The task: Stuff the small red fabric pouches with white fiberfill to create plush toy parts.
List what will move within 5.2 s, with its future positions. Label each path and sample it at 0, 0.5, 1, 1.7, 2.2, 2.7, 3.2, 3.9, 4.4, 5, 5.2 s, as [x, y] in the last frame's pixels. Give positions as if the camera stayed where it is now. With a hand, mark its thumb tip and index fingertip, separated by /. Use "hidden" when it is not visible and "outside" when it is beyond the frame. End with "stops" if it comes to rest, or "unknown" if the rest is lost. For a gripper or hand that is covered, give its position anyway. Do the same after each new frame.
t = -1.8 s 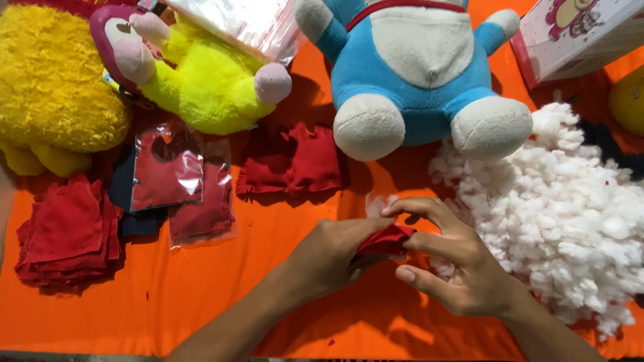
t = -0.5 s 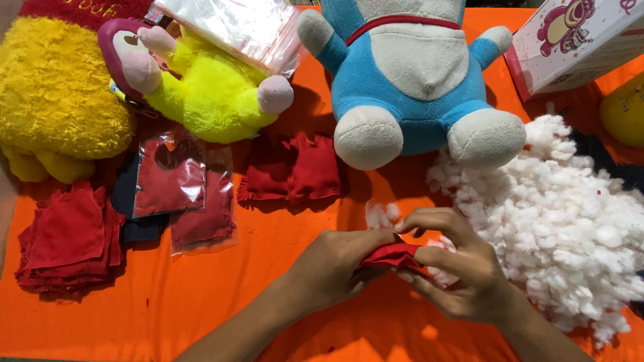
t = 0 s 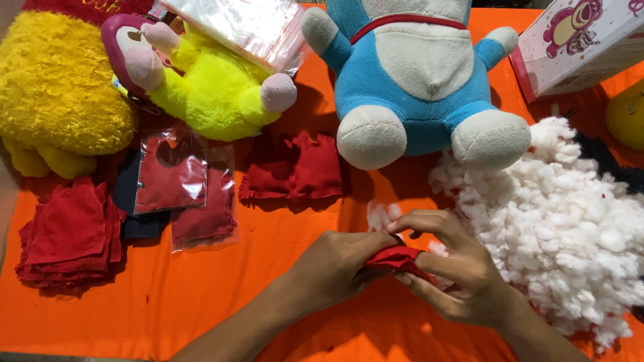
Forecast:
small red fabric pouch: [394, 259] [393, 258] [375, 236] [383, 245] [383, 247] [385, 244] [384, 246] [382, 244] [379, 241] [386, 259] [386, 260]
left hand: [395, 266]/[392, 254] [393, 264]/[400, 247] [379, 249]/[377, 218] [391, 262]/[389, 228] [392, 261]/[391, 229] [392, 259]/[392, 230] [393, 261]/[393, 230] [391, 260]/[389, 228] [387, 257]/[387, 228] [400, 276]/[396, 249] [398, 277]/[397, 248]
right hand: [403, 271]/[406, 270] [440, 281]/[413, 265] [402, 241]/[405, 230] [411, 245]/[400, 206] [408, 236]/[411, 227] [408, 233]/[404, 220] [409, 239]/[400, 229] [431, 225]/[420, 206] [436, 212]/[429, 192] [414, 255]/[408, 241] [413, 254]/[417, 246]

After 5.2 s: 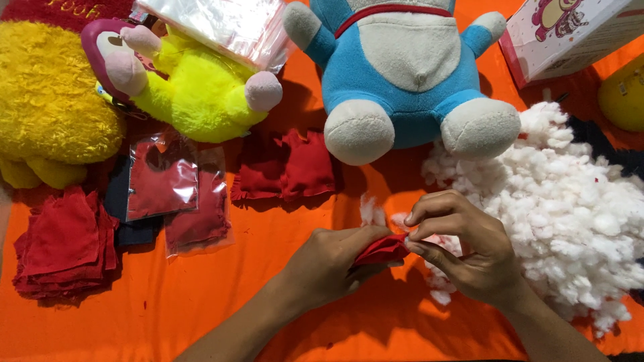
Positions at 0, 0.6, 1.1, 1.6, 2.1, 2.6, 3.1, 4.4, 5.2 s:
left hand: [395, 268]/[393, 239] [394, 261]/[393, 244] [392, 265]/[393, 245] [382, 260]/[391, 239] [381, 255]/[388, 236] [384, 267]/[394, 244] [383, 266]/[392, 242] [394, 261]/[392, 231] [382, 251]/[392, 232]
right hand: [409, 245]/[413, 236] [401, 269]/[402, 264] [391, 278]/[392, 263] [432, 233]/[409, 219] [407, 228]/[398, 210] [419, 254]/[404, 245] [411, 261]/[404, 249] [413, 245]/[408, 233] [413, 248]/[407, 241]

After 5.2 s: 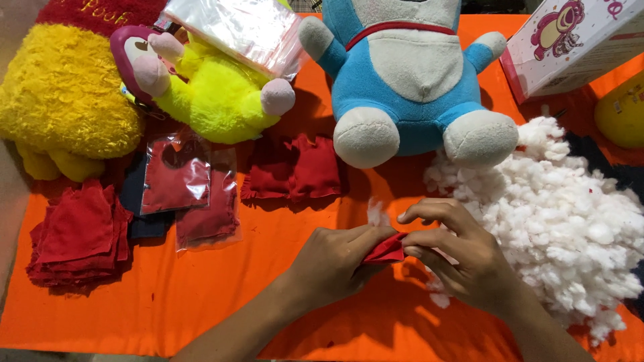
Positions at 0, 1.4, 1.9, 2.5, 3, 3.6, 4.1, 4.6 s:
small red fabric pouch: [386, 249] [386, 256] [386, 248] [336, 210] [346, 215] [376, 250] [380, 257] [379, 247]
small tuft of white fiberfill: [377, 213] [377, 213] [377, 213] [375, 242] [379, 231] [384, 219] [391, 226] [391, 216]
left hand: [382, 255]/[393, 236] [393, 272]/[393, 244] [390, 263]/[391, 244] [348, 220]/[342, 197] [355, 224]/[353, 205] [386, 265]/[390, 234] [391, 269]/[380, 262] [381, 253]/[390, 231]
right hand: [413, 250]/[406, 244] [404, 264]/[402, 253] [430, 239]/[424, 230] [385, 250]/[380, 239] [370, 257]/[370, 246] [409, 241]/[391, 219] [400, 236]/[399, 226] [408, 234]/[400, 224]

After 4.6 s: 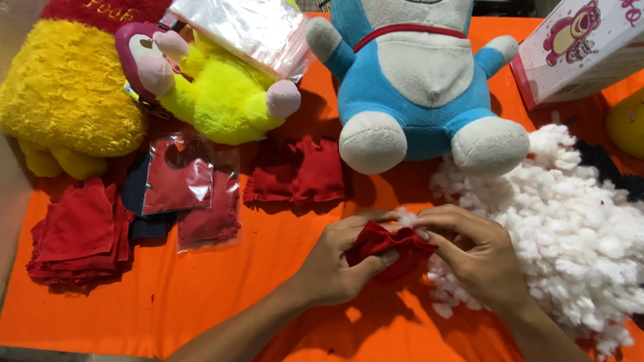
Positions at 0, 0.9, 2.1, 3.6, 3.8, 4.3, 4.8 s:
small tuft of white fiberfill: [404, 217] [421, 219] [413, 202] stops
left hand: [393, 254]/[402, 233] [399, 259]/[407, 250] [395, 240]/[395, 235] [400, 256]/[407, 222] [400, 259]/[410, 228] [401, 260]/[403, 250] [408, 267]/[407, 249]
right hand: [419, 236]/[412, 225] [437, 214]/[429, 212] [457, 203]/[453, 196] [418, 250]/[408, 236] [407, 265]/[397, 246] [412, 264]/[411, 249] [411, 260]/[399, 261]

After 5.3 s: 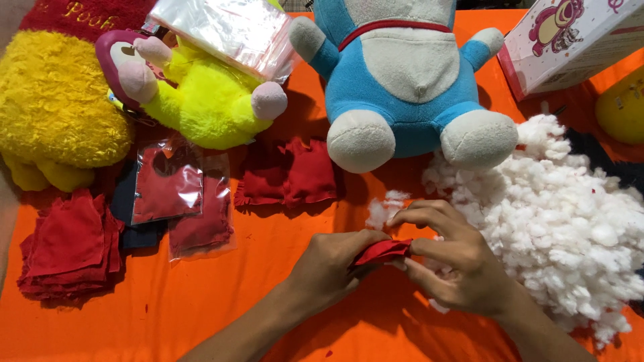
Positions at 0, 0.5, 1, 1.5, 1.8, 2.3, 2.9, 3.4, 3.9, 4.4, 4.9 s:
small red fabric pouch: [381, 252] [382, 252] [384, 245] [392, 228] [393, 230] [395, 234] [365, 224] [374, 233] [381, 239] stops
small tuft of white fiberfill: [384, 208] [384, 208] [384, 208] [384, 208] [384, 208] [384, 208] [388, 205] [390, 203] [397, 202] [406, 219] [400, 213]
left hand: [387, 260]/[389, 243] [387, 259]/[390, 238] [394, 255]/[392, 233] [393, 253]/[386, 223] [391, 252]/[390, 229] [393, 253]/[390, 233] [358, 225]/[363, 211] [371, 234]/[376, 226] [376, 241]/[380, 234] [377, 243]/[382, 234] [380, 245]/[385, 235]
right hand: [395, 261]/[397, 253] [399, 262]/[393, 250] [415, 260]/[421, 221] [402, 250]/[400, 215] [404, 258]/[398, 227] [401, 256]/[401, 230] [408, 235]/[395, 214] [412, 235]/[398, 208] [421, 235]/[418, 226] [421, 232]/[415, 219] [428, 230]/[409, 213]

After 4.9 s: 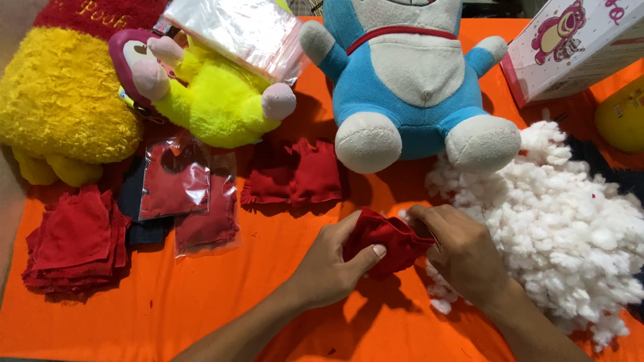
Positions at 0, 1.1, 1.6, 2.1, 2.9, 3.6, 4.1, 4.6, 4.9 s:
small red fabric pouch: [387, 243] [384, 241] [386, 242] [382, 228] [393, 250] [389, 246] [389, 246] [391, 251] [395, 243]
small tuft of white fiberfill: [404, 214] hidden hidden hidden [390, 219] stops
left hand: [383, 245]/[388, 235] [379, 243]/[385, 233] [383, 244]/[387, 236] [389, 243]/[382, 216] [384, 264]/[396, 252] [394, 262]/[399, 241] [392, 256]/[402, 236] [392, 263]/[401, 243] [398, 261]/[395, 238]
right hand: [430, 233]/[412, 215] [411, 241]/[397, 219] [426, 231]/[411, 215] [430, 223]/[423, 207] [419, 251]/[427, 233] [430, 257]/[414, 237] [402, 271]/[408, 250] [410, 265]/[403, 255] [414, 262]/[418, 222]

